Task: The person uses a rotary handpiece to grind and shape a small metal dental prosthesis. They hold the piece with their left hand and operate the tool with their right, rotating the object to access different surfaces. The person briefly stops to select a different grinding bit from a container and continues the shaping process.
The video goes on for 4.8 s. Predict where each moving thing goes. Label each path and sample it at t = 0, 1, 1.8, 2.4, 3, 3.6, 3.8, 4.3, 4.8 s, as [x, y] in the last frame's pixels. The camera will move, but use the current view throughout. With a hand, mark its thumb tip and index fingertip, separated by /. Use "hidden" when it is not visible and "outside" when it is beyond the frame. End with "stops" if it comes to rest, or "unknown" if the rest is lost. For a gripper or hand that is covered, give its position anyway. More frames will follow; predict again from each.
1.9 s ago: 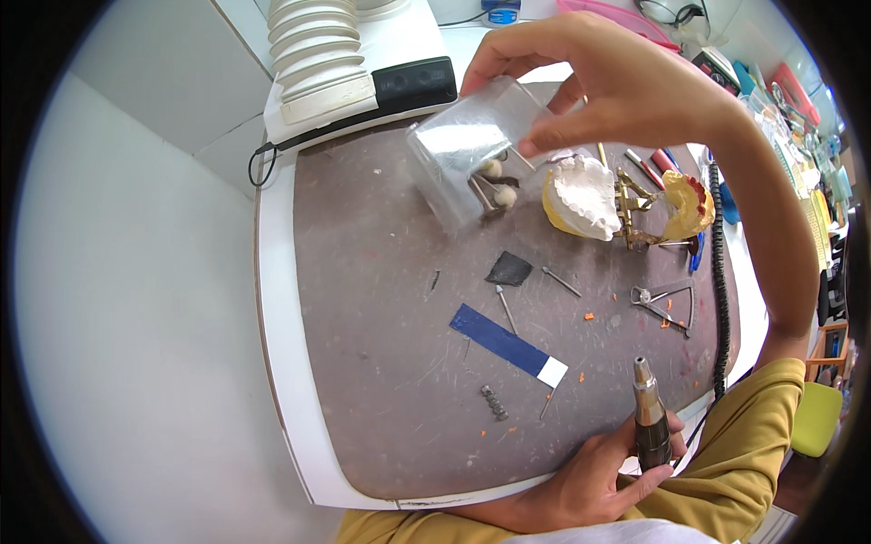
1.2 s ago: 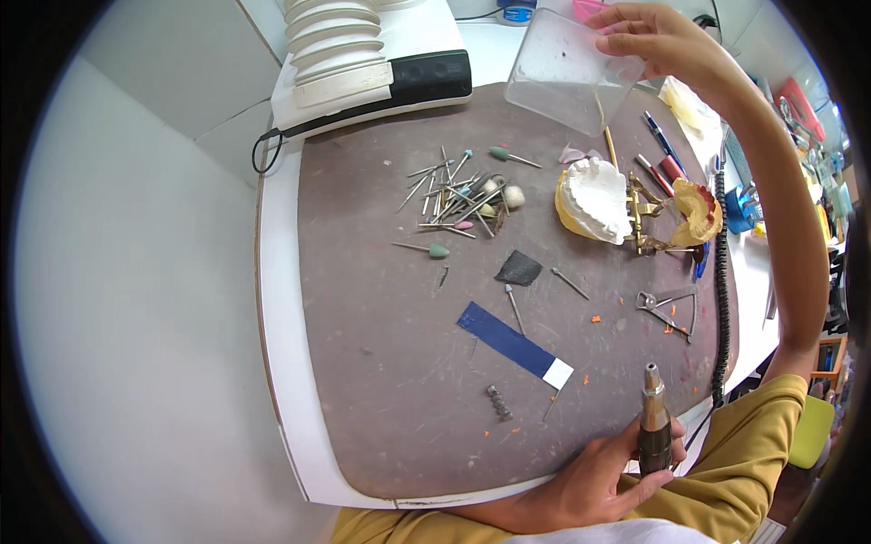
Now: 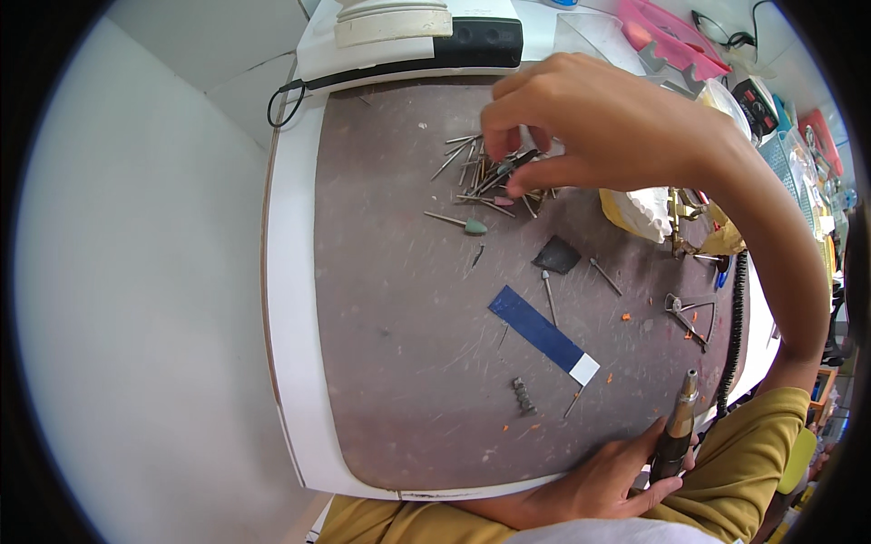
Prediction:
bunch of assorted dental burs: [490, 177] [490, 177] [490, 177] [490, 177] [490, 177] [490, 177] [490, 177] [511, 184] [502, 166]
plain steel bur: hidden [461, 164] [437, 205] stops
light blue wheel bur: hidden hidden hidden [535, 217] [513, 259] stops
right hand: [523, 166]/[522, 146] [473, 156]/[466, 156] [546, 154]/[545, 143] [563, 196]/[562, 183] [539, 159]/[541, 153] [548, 166]/[557, 147] [572, 215]/[560, 172] [568, 209]/[542, 182] [545, 107]/[532, 112]

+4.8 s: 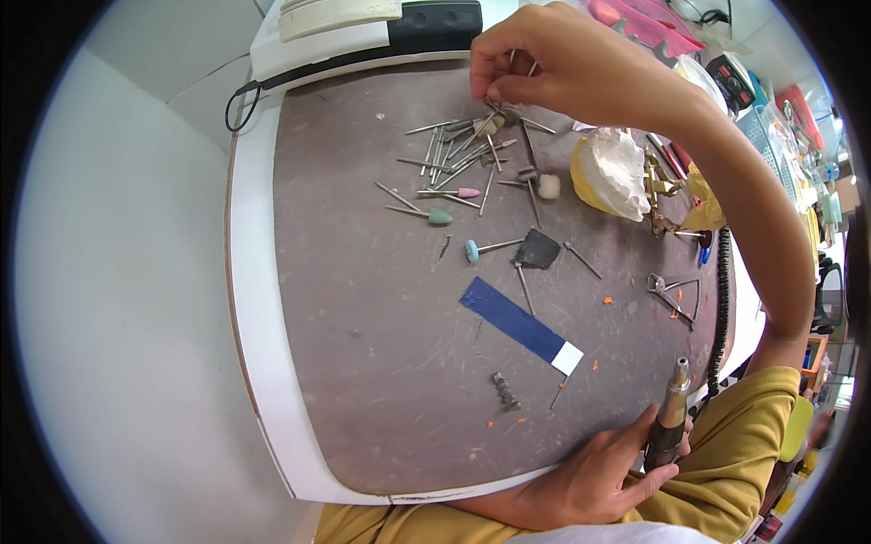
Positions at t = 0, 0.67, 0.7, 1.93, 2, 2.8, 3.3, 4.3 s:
black and silver rotary handpiece: [668, 418] [666, 414] [665, 413] [651, 380] [651, 385] [579, 428] stops
slim metal grinding bur: hidden hidden hidden hidden hidden [664, 402] [653, 418] [616, 384]
left hand: [668, 468]/[682, 410] [666, 465]/[682, 408] [667, 465]/[681, 408] [664, 453]/[674, 406] [663, 448]/[671, 401] [596, 471]/[600, 432] unknown
right hand: [506, 88]/[494, 94] [512, 133]/[515, 133] [510, 130]/[512, 130] [546, 110]/[530, 105] [585, 116]/[559, 112] [678, 406]/[664, 374] [671, 416]/[647, 384] [627, 392]/[604, 368]

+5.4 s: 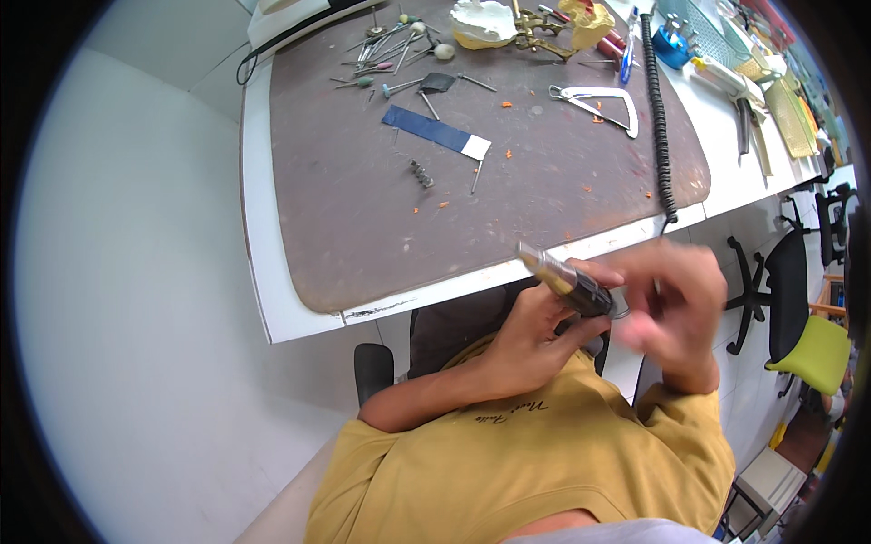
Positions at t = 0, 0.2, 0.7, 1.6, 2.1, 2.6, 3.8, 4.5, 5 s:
black and silver rotary handpiece: [568, 282] [603, 343] [661, 344] [602, 126] [578, 131] [576, 138] [568, 145] [569, 148] [572, 152]
small metal dental bridge: [421, 174] [421, 174] [435, 154] [460, 120] [460, 126] stops
slim metal grinding bur: hidden hidden [560, 442] [480, 70] [476, 115] [469, 120] [463, 122] stops
left hand: [601, 322]/[610, 281] [624, 321]/[646, 283] [464, 218]/[475, 176] [450, 114]/[461, 97] [447, 128]/[463, 111] [447, 129]/[461, 114] stops
right hand: [603, 353]/[595, 284] [672, 446]/[573, 420] [665, 415]/[598, 400] [511, 107]/[518, 75] [505, 144]/[512, 107] [496, 143]/[501, 114] [493, 140]/[492, 118] [490, 144]/[494, 119] [491, 147]/[495, 121]

